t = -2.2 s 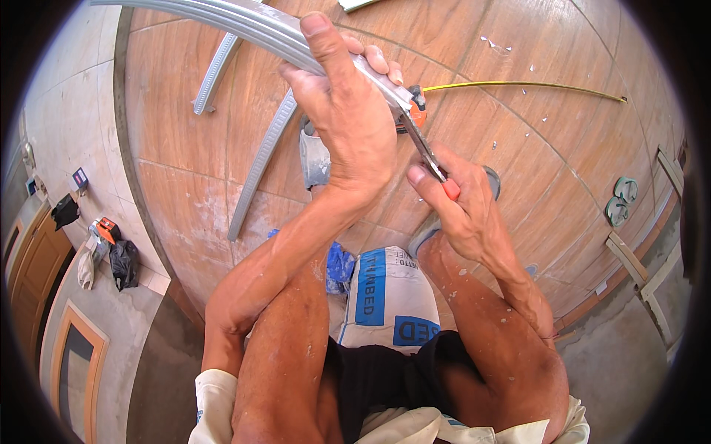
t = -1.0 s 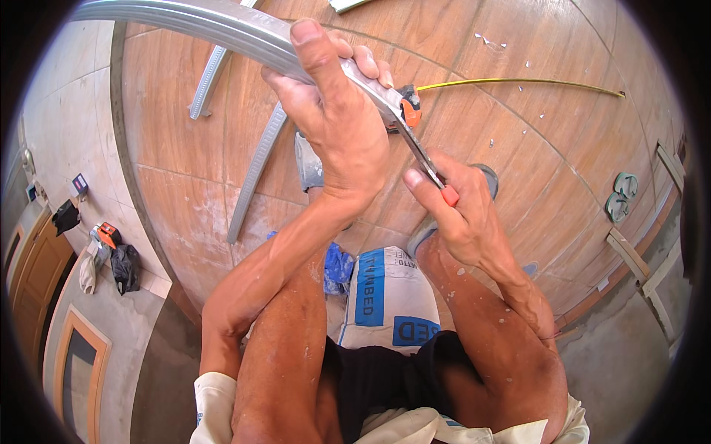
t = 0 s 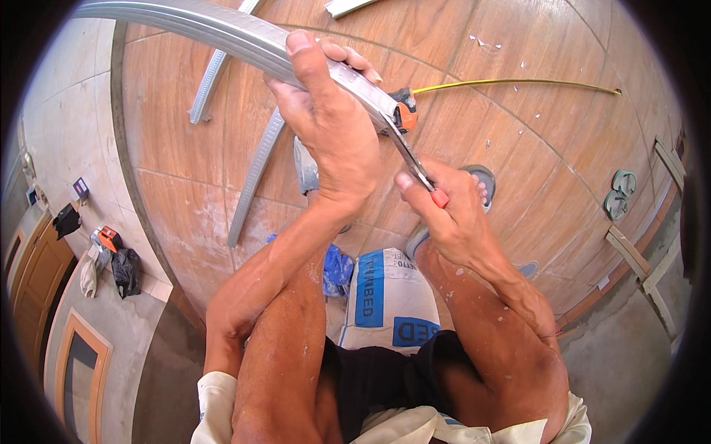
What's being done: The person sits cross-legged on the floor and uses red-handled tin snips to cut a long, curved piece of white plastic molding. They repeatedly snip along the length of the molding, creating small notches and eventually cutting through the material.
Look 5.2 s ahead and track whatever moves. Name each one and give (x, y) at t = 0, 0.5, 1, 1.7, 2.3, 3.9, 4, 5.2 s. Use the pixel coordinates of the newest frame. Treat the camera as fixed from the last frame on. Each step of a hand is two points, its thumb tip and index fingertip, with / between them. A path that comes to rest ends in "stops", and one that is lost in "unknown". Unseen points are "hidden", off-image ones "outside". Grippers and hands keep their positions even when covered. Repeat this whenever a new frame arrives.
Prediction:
silver metal channel strip: (244, 38) (298, 39) (297, 55) (315, 52) (316, 53) (234, 56) stops
red-handled tin snips: (420, 174) (416, 178) (411, 196) (415, 195) (415, 193) (418, 172) (419, 172) (423, 167)
left hand: (293, 32)/(314, 45) (294, 36)/(340, 32) (254, 41)/(311, 25) (256, 31)/(315, 19) (257, 32)/(317, 19) (281, 21)/(278, 37) (284, 19)/(280, 35) (285, 22)/(287, 37)
right hand: (401, 182)/(418, 198) (401, 194)/(396, 191) (404, 210)/(403, 208) (398, 207)/(421, 214) (398, 204)/(424, 213) (402, 184)/(420, 189) stops

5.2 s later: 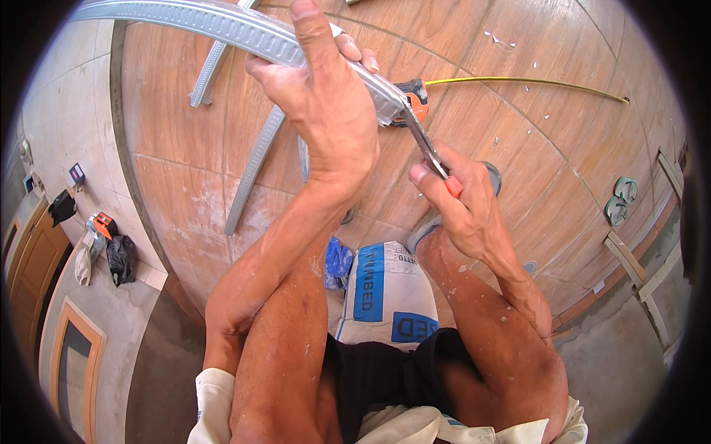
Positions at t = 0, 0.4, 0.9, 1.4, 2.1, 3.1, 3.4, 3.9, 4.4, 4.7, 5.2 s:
silver metal channel strip: (247, 31) (246, 32) (244, 34) (235, 41) (297, 38) (319, 39) (320, 39) (320, 37) (239, 30) (243, 28) (244, 27)
red-handled tin snips: (434, 161) (436, 160) (436, 160) (430, 165) (423, 192) (415, 193) (416, 192) (418, 194) (423, 175) (428, 173) (430, 171)
left hand: outside/(300, 17) outside/(295, 15) (306, 1)/(291, 17) (301, 11)/(291, 33) (288, 26)/(320, 28) (260, 31)/(313, 9) (264, 12)/(322, 0) (256, 9)/outside (260, 8)/(269, 14) (271, 5)/(272, 15) (276, 5)/(272, 14)
right hand: (417, 173)/(431, 180) (418, 170)/(433, 173) (419, 168)/(436, 177) (416, 173)/(432, 183) (413, 205)/(407, 202) (402, 209)/(420, 217) (402, 207)/(421, 217) (402, 205)/(420, 219) (409, 190)/(412, 191) (411, 186)/(418, 191) (412, 181)/(431, 194)

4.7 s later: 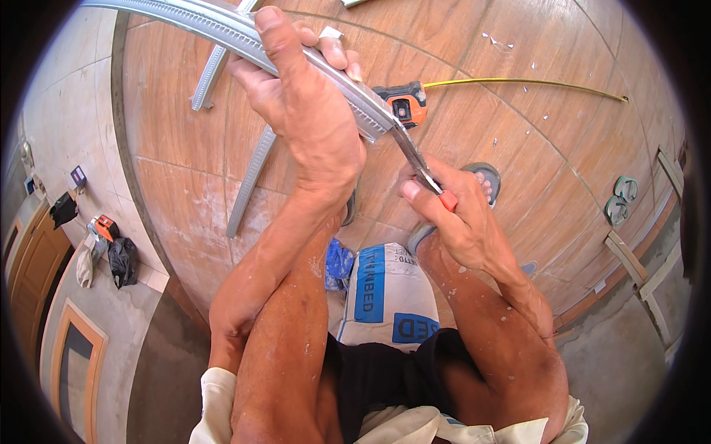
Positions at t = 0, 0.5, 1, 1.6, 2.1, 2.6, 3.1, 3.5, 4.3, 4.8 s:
silver metal channel strip: (241, 34) (242, 33) (238, 37) (288, 47) (301, 50) (297, 48) (298, 48) (297, 49) (228, 35) (228, 36)
red-handled tin snips: (425, 174) (427, 173) (429, 174) (415, 191) (407, 198) (409, 198) (408, 195) (409, 195) (417, 178) (420, 174)
left hand: (268, 12)/(269, 21) (272, 11)/(269, 20) (273, 14)/(273, 19) (259, 32)/(309, 18) (242, 13)/(302, 4) (245, 30)/(309, 38) (244, 33)/(311, 39) (244, 38)/(302, 42) (252, 30)/(263, 34) (262, 24)/(257, 33)
right hand: (409, 188)/(416, 192) (409, 183)/(428, 195) (412, 183)/(433, 200) (401, 210)/(399, 210) (397, 214)/(406, 214) (396, 214)/(407, 218) (395, 213)/(408, 216) (395, 211)/(409, 218) (405, 197)/(404, 196) (405, 189)/(404, 196)

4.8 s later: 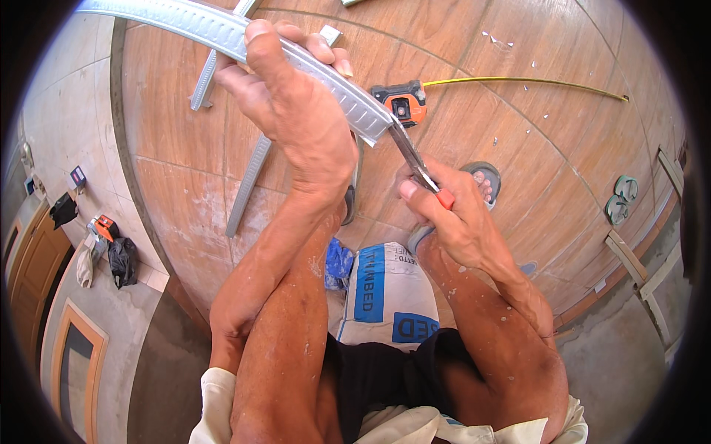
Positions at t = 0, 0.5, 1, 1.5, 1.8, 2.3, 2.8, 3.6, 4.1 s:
silver metal channel strip: (230, 33) (232, 32) (229, 34) (227, 39) (223, 42) (227, 33) (284, 33) (284, 41) (302, 41)
red-handled tin snips: (422, 173) (425, 173) (426, 172) (427, 174) (425, 171) (421, 175) (487, 155) (443, 164) (461, 154)
left hand: (265, 22)/(259, 31) (266, 20)/(261, 28) (264, 19)/(260, 33) (254, 21)/(247, 32) (251, 22)/(255, 37) (245, 21)/(266, 33) (288, 18)/(311, 30) (284, 38)/(316, 29) (286, 40)/(323, 28)
right hand: (407, 189)/(406, 195) (408, 187)/(418, 198) (408, 185)/(422, 198) (409, 185)/(428, 202) (407, 182)/(423, 201) (404, 190)/(408, 192) (434, 151)/(446, 119) (384, 160)/(401, 120) (394, 161)/(421, 115)

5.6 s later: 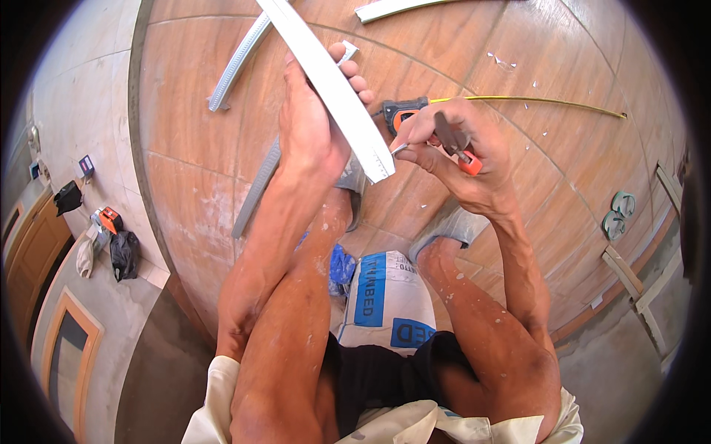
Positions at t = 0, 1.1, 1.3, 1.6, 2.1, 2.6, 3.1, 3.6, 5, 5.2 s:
silver metal channel strip: (315, 64) (337, 30) (335, 35) (327, 29) (328, 23) (327, 32) (329, 44) (344, 43) (354, 43) (354, 41)
red-handled tin snips: (458, 147) (493, 96) (481, 86) (457, 54) (482, 64) (498, 101) (468, 97) (470, 110) (445, 169) (444, 168)
left hand: (283, 53)/(332, 53) (379, 131)/(378, 108) (362, 133)/(360, 111) (349, 126)/(345, 107) (312, 114)/(307, 62) (339, 39)/(362, 50) (360, 73)/(362, 63) (388, 68)/(373, 62) (373, 51)/(377, 49) (372, 50)/(379, 48)
right hand: (406, 155)/(412, 126) (428, 101)/(444, 78) (419, 107)/(432, 76) (408, 93)/(410, 61) (415, 92)/(428, 56) (429, 126)/(443, 89) (420, 138)/(422, 98) (426, 122)/(435, 95) (436, 173)/(440, 156) (434, 176)/(440, 155)

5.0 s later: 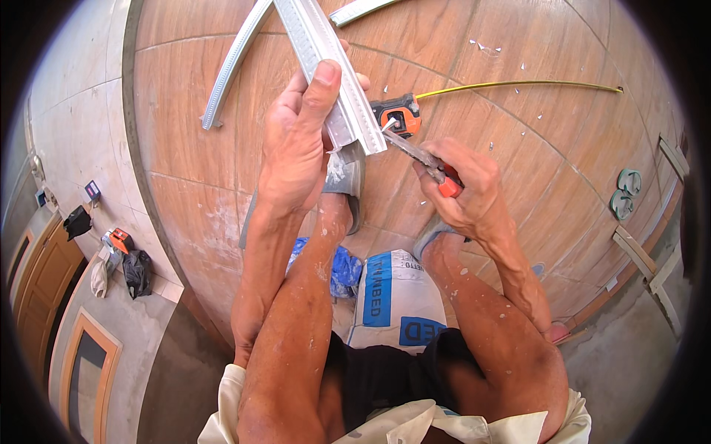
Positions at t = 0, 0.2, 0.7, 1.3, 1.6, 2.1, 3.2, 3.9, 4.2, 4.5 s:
silver metal channel strip: (318, 53) (317, 51) (312, 56) (312, 54) (317, 54) (312, 58) (322, 80) (367, 127) (379, 141) (366, 143)
red-handled tin snips: (431, 165) (431, 164) (429, 166) (431, 162) (434, 161) (458, 136) (508, 111) (512, 142) (522, 137) (495, 141)
left hand: (330, 60)/(346, 54) (328, 59)/(347, 52) (312, 62)/(336, 52) (309, 65)/(338, 54) (315, 65)/(339, 56) (312, 74)/(339, 55) (360, 119)/(337, 101) (449, 99)/(430, 90) (445, 118)/(433, 105) (427, 119)/(414, 103)
right hand: (423, 170)/(425, 153) (421, 173)/(425, 151) (418, 177)/(420, 153) (425, 171)/(428, 148) (428, 172)/(432, 145) (433, 155)/(420, 143) (460, 107)/(468, 95) (488, 141)/(486, 124) (481, 124)/(494, 100) (459, 137)/(457, 104)

